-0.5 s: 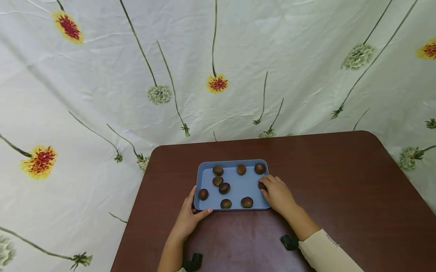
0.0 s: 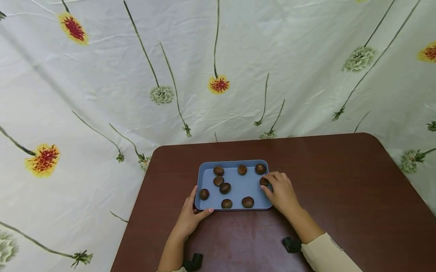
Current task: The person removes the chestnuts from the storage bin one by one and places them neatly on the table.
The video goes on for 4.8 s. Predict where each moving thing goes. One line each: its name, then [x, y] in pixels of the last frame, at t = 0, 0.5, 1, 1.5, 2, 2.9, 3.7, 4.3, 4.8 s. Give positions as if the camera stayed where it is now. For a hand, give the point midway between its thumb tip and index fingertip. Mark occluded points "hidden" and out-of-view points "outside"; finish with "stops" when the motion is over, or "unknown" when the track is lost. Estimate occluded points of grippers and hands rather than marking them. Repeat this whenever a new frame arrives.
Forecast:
brown chestnut: [264, 182] [279, 184] stops
right hand: [253, 182] [263, 178] [267, 181] [268, 185] [268, 185] [271, 181] [261, 174] [252, 170] [250, 169]

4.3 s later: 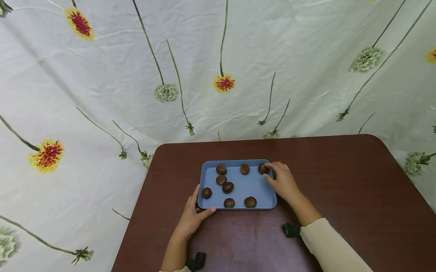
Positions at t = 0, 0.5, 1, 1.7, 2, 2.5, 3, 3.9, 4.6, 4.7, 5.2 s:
brown chestnut: [263, 168] [263, 169] [262, 171] [264, 168] [270, 166] [284, 173] [292, 181] [292, 187] stops
right hand: [255, 170] [253, 169] [251, 171] [253, 168] [259, 166] [274, 173] [282, 180] [282, 185] [285, 182] [285, 181] [269, 189]

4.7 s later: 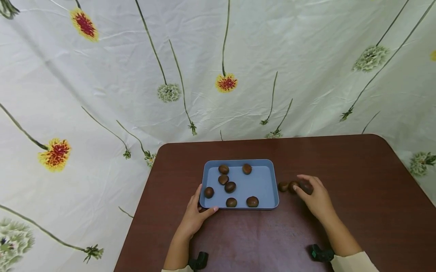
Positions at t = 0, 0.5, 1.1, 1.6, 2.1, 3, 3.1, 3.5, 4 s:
brown chestnut: [253, 202] [253, 202] [253, 202] [253, 202] [252, 201] [253, 198] [253, 198] [253, 193] [261, 186]
right hand: [287, 180] [271, 189] [251, 195] [243, 197] [242, 197] [243, 196] [243, 196] [244, 193] [253, 183]

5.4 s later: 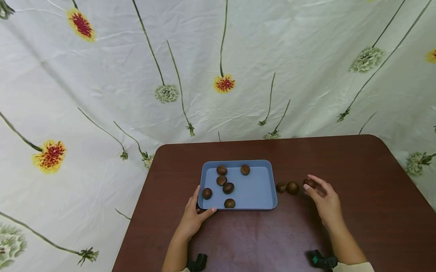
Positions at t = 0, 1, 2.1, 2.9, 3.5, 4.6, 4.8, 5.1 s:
right hand: [297, 180] [294, 187] [295, 186] [298, 185] [296, 179] [247, 194] [240, 196] [232, 198]

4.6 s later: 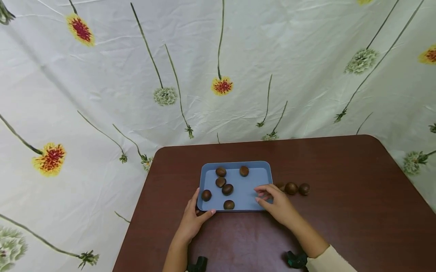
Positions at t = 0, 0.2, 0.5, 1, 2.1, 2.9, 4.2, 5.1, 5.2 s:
brown chestnut: [229, 205] [229, 205] [229, 205] [229, 205] [231, 202] [232, 200] [252, 188] [304, 182] [310, 182]
right hand: [246, 194] [239, 197] [231, 199] [221, 201] [221, 201] [221, 199] [242, 187] [296, 179] [301, 179]

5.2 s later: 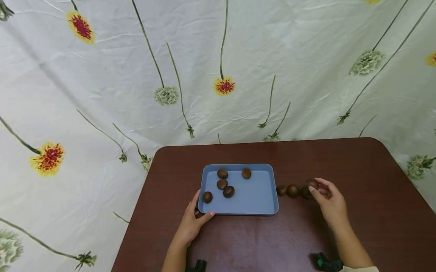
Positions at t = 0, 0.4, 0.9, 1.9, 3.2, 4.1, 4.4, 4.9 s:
brown chestnut: [312, 184] [320, 187] [318, 192] stops
right hand: [303, 182] [312, 184] [311, 188] [311, 188] [318, 185] [283, 184] [266, 188] [243, 195]

